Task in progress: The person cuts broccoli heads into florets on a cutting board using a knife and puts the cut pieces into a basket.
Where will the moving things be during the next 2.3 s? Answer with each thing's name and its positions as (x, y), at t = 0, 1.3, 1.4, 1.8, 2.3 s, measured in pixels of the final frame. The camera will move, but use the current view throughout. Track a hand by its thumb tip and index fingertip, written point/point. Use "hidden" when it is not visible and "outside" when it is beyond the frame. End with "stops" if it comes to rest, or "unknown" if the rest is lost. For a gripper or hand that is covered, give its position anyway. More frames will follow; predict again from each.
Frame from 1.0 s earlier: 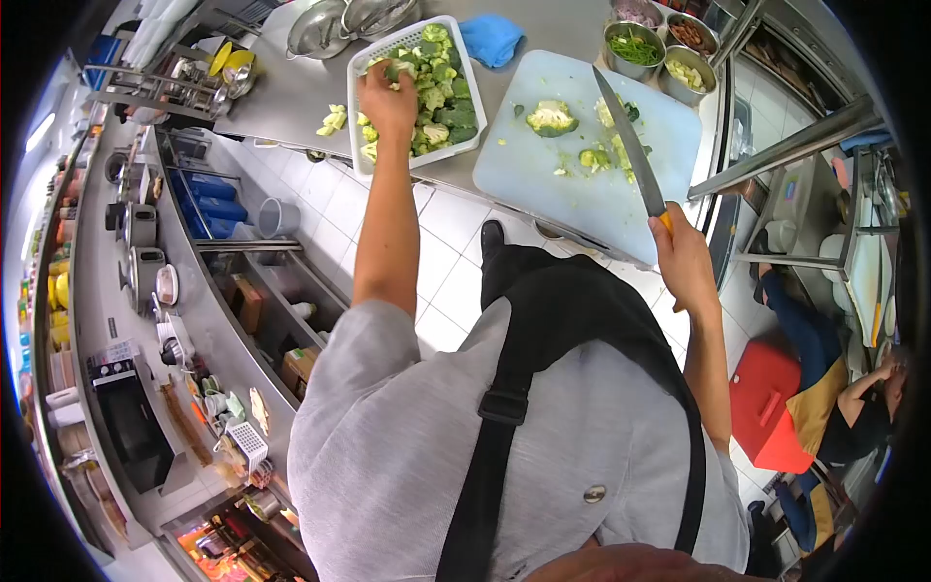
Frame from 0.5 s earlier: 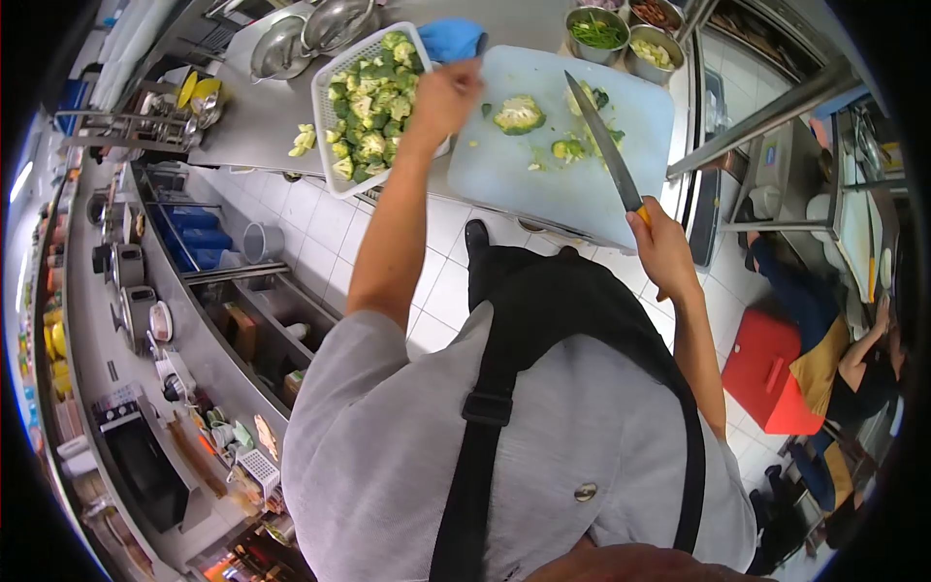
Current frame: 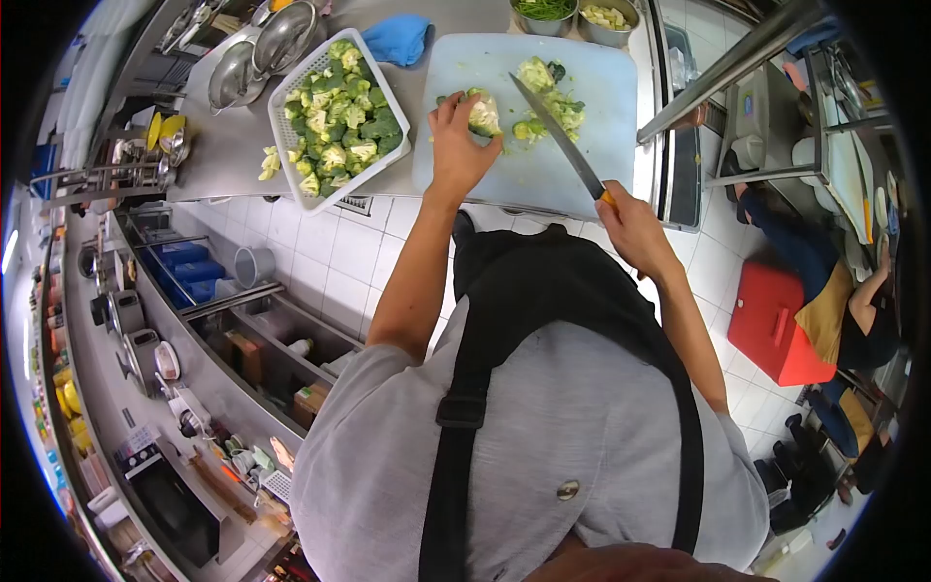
chef's knife with orange handle: (579, 163) (518, 149) (518, 147) (548, 139) (547, 145)
left hand: (494, 133)/(474, 92) (487, 118)/(468, 99) (473, 118)/(458, 101) (472, 135)/(443, 108) (479, 122)/(468, 106)
right hand: (600, 202)/(608, 202) (530, 181)/(536, 177) (529, 176)/(536, 173) (563, 169)/(572, 166) (566, 178)/(575, 174)

